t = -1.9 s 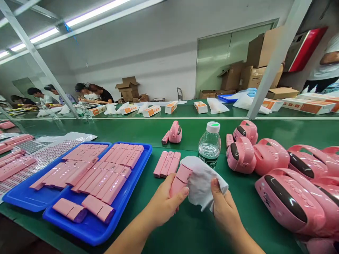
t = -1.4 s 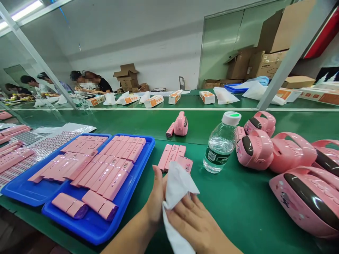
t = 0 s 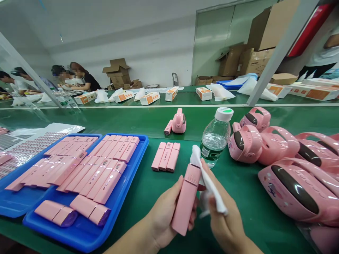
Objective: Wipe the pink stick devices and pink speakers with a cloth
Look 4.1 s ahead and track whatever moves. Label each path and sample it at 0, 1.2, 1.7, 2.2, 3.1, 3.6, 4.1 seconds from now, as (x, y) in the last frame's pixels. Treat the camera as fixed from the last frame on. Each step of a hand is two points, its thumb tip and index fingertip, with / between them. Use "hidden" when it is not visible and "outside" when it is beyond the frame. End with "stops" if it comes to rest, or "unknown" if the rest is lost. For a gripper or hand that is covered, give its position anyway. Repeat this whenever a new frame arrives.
white wiping cloth: (209, 183) (215, 178) (217, 179) (224, 176) (217, 180) (205, 188) (214, 185)
pink stick device: (186, 199) (166, 211) (173, 211) (172, 213) (171, 217) (172, 173) (189, 170)
left hand: (182, 175)/(199, 195) (179, 204)/(174, 214) (166, 205)/(171, 235) unknown
right hand: (209, 192)/(203, 167) (229, 169)/(210, 161) (223, 173)/(205, 166) (225, 169)/(207, 163) (224, 170)/(209, 177) (216, 165)/(204, 178) (228, 167)/(210, 161)

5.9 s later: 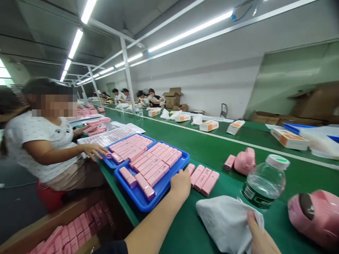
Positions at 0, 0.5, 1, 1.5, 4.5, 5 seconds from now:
white wiping cloth: (228, 222) (230, 220) (232, 219) (235, 217) (245, 213) (222, 207)
pink stick device: hidden hidden (175, 161) (236, 230) (226, 199) (215, 195)
left hand: (192, 178)/(189, 172) (147, 154)/(143, 150) (170, 166)/(169, 163) (228, 244)/(226, 253) (216, 197)/(225, 214) (214, 193)/(219, 206)

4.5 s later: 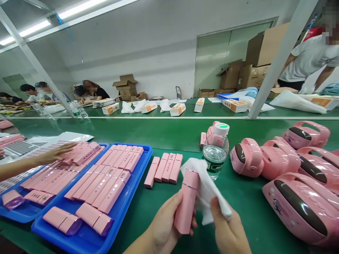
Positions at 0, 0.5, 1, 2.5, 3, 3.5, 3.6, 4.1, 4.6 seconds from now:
white wiping cloth: (208, 192) (187, 203) (181, 197) hidden hidden (200, 195) (204, 189) (166, 220) (209, 192)
pink stick device: (186, 201) (172, 210) (168, 212) (184, 169) (183, 166) stops
pink stick device: (94, 219) (94, 219) (94, 219) (94, 219) (99, 225) (162, 202) (178, 211) (173, 190) (177, 217)
left hand: (182, 188)/(193, 202) (177, 189)/(185, 199) (169, 180)/(181, 207) (195, 184)/(187, 176) (82, 247)/(106, 228) (151, 177)/(169, 179) (163, 174)/(188, 183) (152, 174)/(181, 193) (171, 185)/(180, 193)
right hand: (210, 196)/(201, 180) (186, 223)/(180, 195) (181, 230)/(172, 206) unknown

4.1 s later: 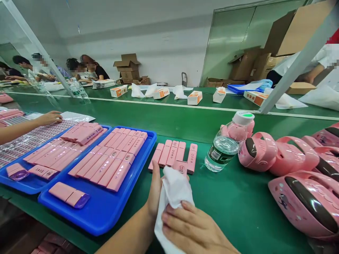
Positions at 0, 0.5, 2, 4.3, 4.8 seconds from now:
white wiping cloth: (173, 205) (217, 181) (206, 190) (211, 183) (203, 191)
pink stick device: (179, 176) (183, 202) (186, 204) (186, 195) (189, 196)
left hand: (158, 159)/(189, 180) (179, 172)/(189, 181) (182, 175)/(195, 183) (182, 169)/(198, 182) (170, 168)/(196, 168)
right hand: (182, 232)/(169, 218) (221, 185)/(208, 177) (204, 202)/(191, 182) (212, 195)/(208, 174) (201, 203)/(195, 174)

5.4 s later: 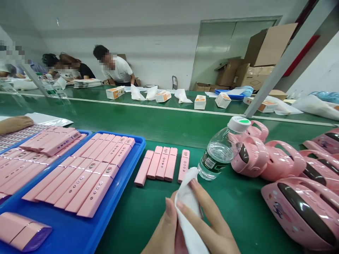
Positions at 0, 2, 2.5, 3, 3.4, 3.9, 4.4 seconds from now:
white wiping cloth: (190, 210) (217, 204) (203, 205) (189, 207) (178, 207) (216, 211) (218, 247)
pink stick device: (179, 229) (178, 214) (181, 210) (189, 213) (173, 191) (181, 217) (162, 192)
left hand: (168, 187)/(200, 189) (167, 183)/(193, 208) (173, 184)/(192, 206) (194, 208)/(198, 187) (160, 179)/(189, 180) (176, 186)/(190, 196) (165, 178)/(167, 180)
right hand: (185, 250)/(178, 206) (219, 200)/(211, 185) unknown

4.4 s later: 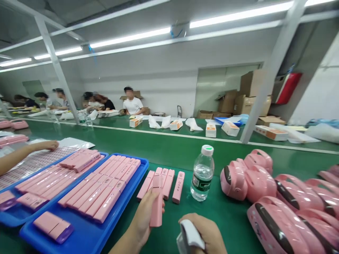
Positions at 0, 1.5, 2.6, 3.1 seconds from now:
white wiping cloth: (190, 237) (187, 157) hidden hidden
pink stick device: (157, 200) (164, 157) (163, 153) (167, 154)
pink speaker with handle: (234, 181) (178, 151) (174, 152) (174, 152)
left hand: (160, 189)/(162, 193) (183, 158)/(177, 148) (168, 153)/(166, 150) (157, 160)/(154, 157)
right hand: (185, 238)/(179, 230) (179, 146)/(178, 146) unknown

